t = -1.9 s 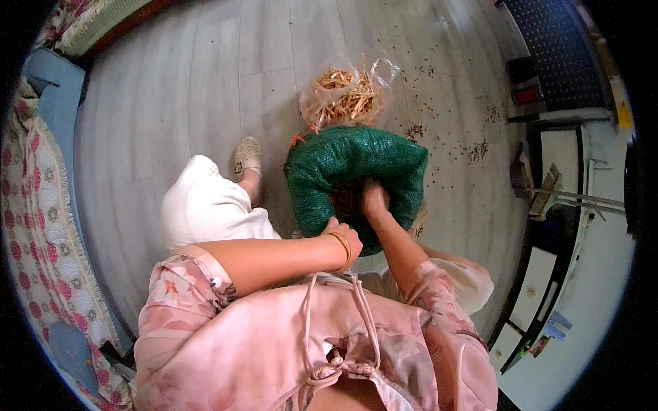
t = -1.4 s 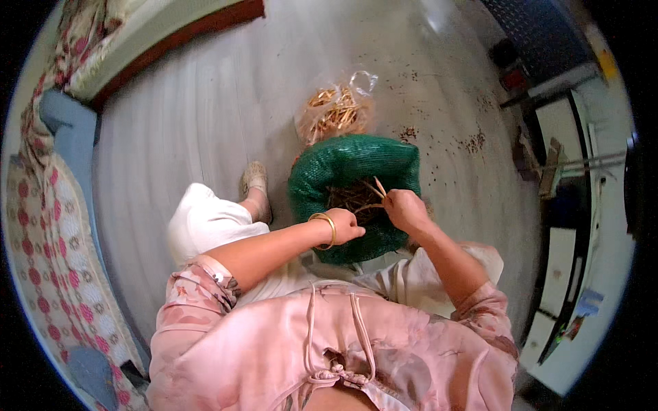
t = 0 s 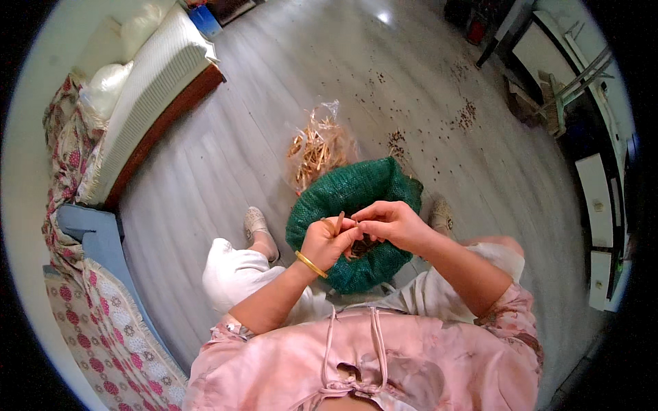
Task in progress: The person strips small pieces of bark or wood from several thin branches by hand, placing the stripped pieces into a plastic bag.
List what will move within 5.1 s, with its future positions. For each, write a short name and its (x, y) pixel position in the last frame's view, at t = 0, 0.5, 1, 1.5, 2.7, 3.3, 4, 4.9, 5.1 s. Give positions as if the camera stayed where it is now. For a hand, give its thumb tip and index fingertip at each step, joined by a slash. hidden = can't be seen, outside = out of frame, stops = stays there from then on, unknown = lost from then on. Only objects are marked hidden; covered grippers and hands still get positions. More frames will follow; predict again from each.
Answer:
bunch of thin dried tan pods: (341, 228) (345, 236) (356, 239) (351, 234) (348, 234) (356, 229) (342, 225) (344, 236) (341, 238)
left hand: (358, 230)/(360, 230) (364, 239)/(365, 242) (365, 238)/(365, 242) (356, 228)/(356, 234) (361, 230)/(362, 232) (362, 233)/(362, 237) (346, 220)/(344, 222) (340, 216)/(348, 216) (339, 218)/(346, 220)
right hand: (363, 223)/(360, 222) (368, 230)/(366, 231) (367, 235)/(370, 236) (370, 228)/(373, 231) (365, 238)/(367, 243) (361, 235)/(369, 240) (371, 225)/(371, 226) (329, 149)/(334, 151) (352, 186)/(353, 181)

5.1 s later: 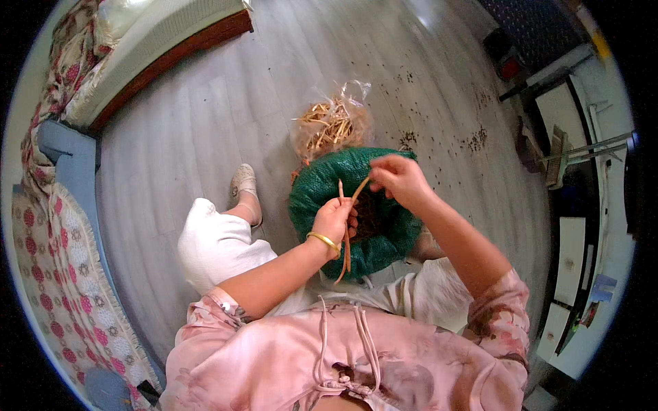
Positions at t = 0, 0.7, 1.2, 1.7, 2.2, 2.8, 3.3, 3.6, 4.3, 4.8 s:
bunch of thin dried tan pods: (347, 221) (367, 229) (368, 221) (363, 229) (350, 242) (352, 232) (355, 230) (363, 230) (347, 231) (343, 223)
left hand: (349, 200)/(355, 203) (374, 217)/(377, 225) (371, 223)/(372, 224) (369, 227)/(367, 230) (357, 225)/(355, 228) (353, 208)/(352, 213) (360, 215)/(360, 220) (368, 223)/(363, 229) (352, 209)/(352, 218) (344, 205)/(349, 211)
right hand: (375, 171)/(374, 167) (386, 213)/(378, 213) (380, 218)/(382, 220) (374, 222)/(378, 225) (369, 227)/(369, 233) (354, 236)/(357, 237) (362, 228)/(362, 232) (365, 235)/(367, 239) (373, 220)/(372, 224) (391, 208)/(389, 207)

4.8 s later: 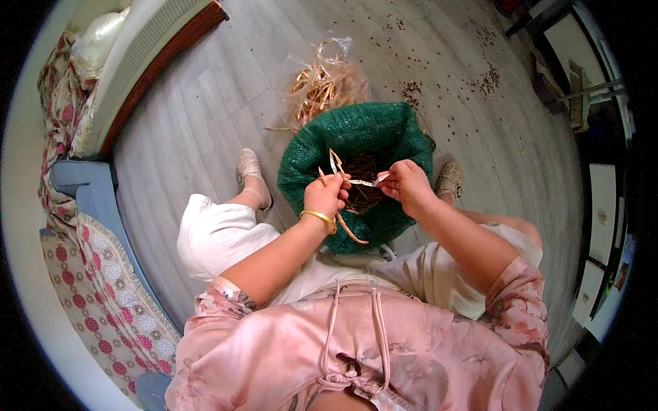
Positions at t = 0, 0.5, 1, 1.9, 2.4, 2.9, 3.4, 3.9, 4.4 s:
bunch of thin dried tan pods: (342, 193) (336, 190) (322, 194) (352, 198) (353, 189) (342, 214) (336, 205) (362, 214) (366, 216)
left hand: (339, 173)/(347, 179) (328, 172)/(333, 178) (315, 170)/(320, 178) (352, 188)/(353, 191) (346, 180)/(350, 182) (335, 182)/(340, 175) (323, 169)/(333, 159) (372, 190)/(379, 197) (373, 189)/(375, 189)
right hand: (393, 168)/(391, 168) (406, 154)/(403, 157) (421, 150)/(419, 149) (362, 198)/(371, 198) (360, 183)/(365, 189) (329, 87)/(328, 90) (336, 70)/(338, 66) (368, 183)/(369, 181) (377, 185)/(381, 186)

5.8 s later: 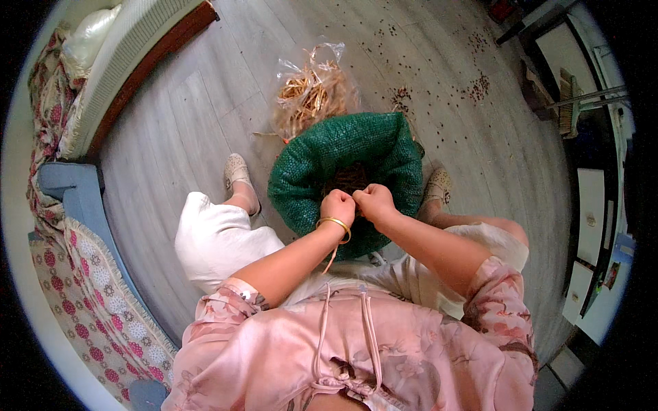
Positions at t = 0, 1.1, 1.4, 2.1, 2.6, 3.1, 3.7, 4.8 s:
bunch of thin dried tan pods: (345, 216) (342, 219) (340, 218) (359, 217) (352, 216) (342, 218) (354, 222) (353, 222)
right hand: (355, 196)/(361, 203) (359, 187)/(359, 193) (358, 190)/(357, 193) (348, 200)/(356, 200) (361, 187)/(364, 189) (359, 189)/(361, 192) (360, 192)/(364, 192) (351, 201)/(358, 203)

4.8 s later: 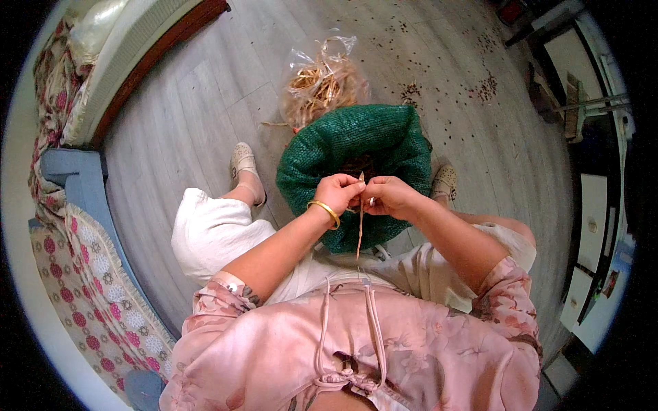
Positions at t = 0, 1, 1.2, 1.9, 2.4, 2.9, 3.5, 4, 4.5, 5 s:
bunch of thin dried tan pods: (361, 214) (353, 199) (350, 195) (362, 195) (367, 197) (365, 201) (366, 195) (354, 202) (356, 202) (362, 193)
left hand: (363, 184)/(361, 187) (348, 186)/(352, 192) (341, 186)/(346, 192) (350, 182)/(351, 186) (353, 183)/(352, 183) (305, 84)/(304, 78) (321, 117)/(321, 122) (362, 191)/(363, 198) stops
right hand: (360, 192)/(366, 195) (356, 190)/(357, 199) (354, 187)/(356, 195) (362, 187)/(363, 191) (363, 187)/(365, 192) (357, 180)/(360, 185) (361, 169)/(360, 173) (365, 172)/(363, 172) (363, 189)/(368, 191) (366, 190)/(367, 191)

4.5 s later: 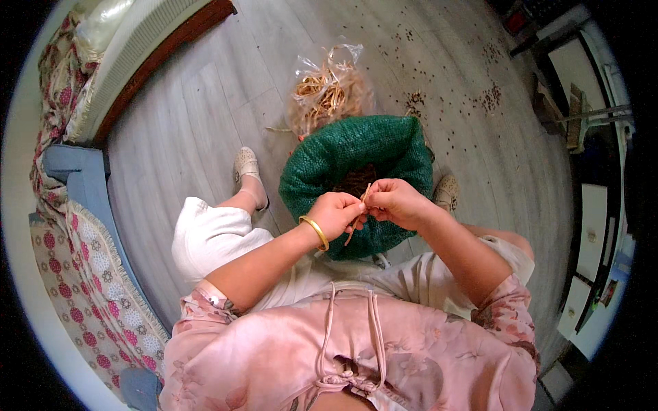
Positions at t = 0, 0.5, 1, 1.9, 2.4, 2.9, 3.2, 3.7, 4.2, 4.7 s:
bunch of thin dried tan pods: (359, 211) (365, 202) (358, 215) (360, 209) (364, 194) (365, 199) (368, 197) (356, 194) (364, 193) (360, 188)
left hand: (363, 205)/(366, 213) (364, 203)/(364, 211) (360, 200)/(362, 208) (360, 196)/(364, 202) (363, 200)/(364, 198) (362, 209)/(360, 214) (362, 210)/(360, 214) (355, 197)/(355, 201) (357, 202)/(353, 206) (353, 204)/(350, 209)
right hand: (366, 199)/(371, 200) (368, 199)/(370, 200) (370, 199)/(370, 203) (362, 211)/(365, 214) (365, 198)/(366, 202) (364, 205)/(369, 206) (365, 203)/(370, 205) (362, 201)/(364, 206) (362, 205)/(366, 208) (353, 195)/(356, 203)

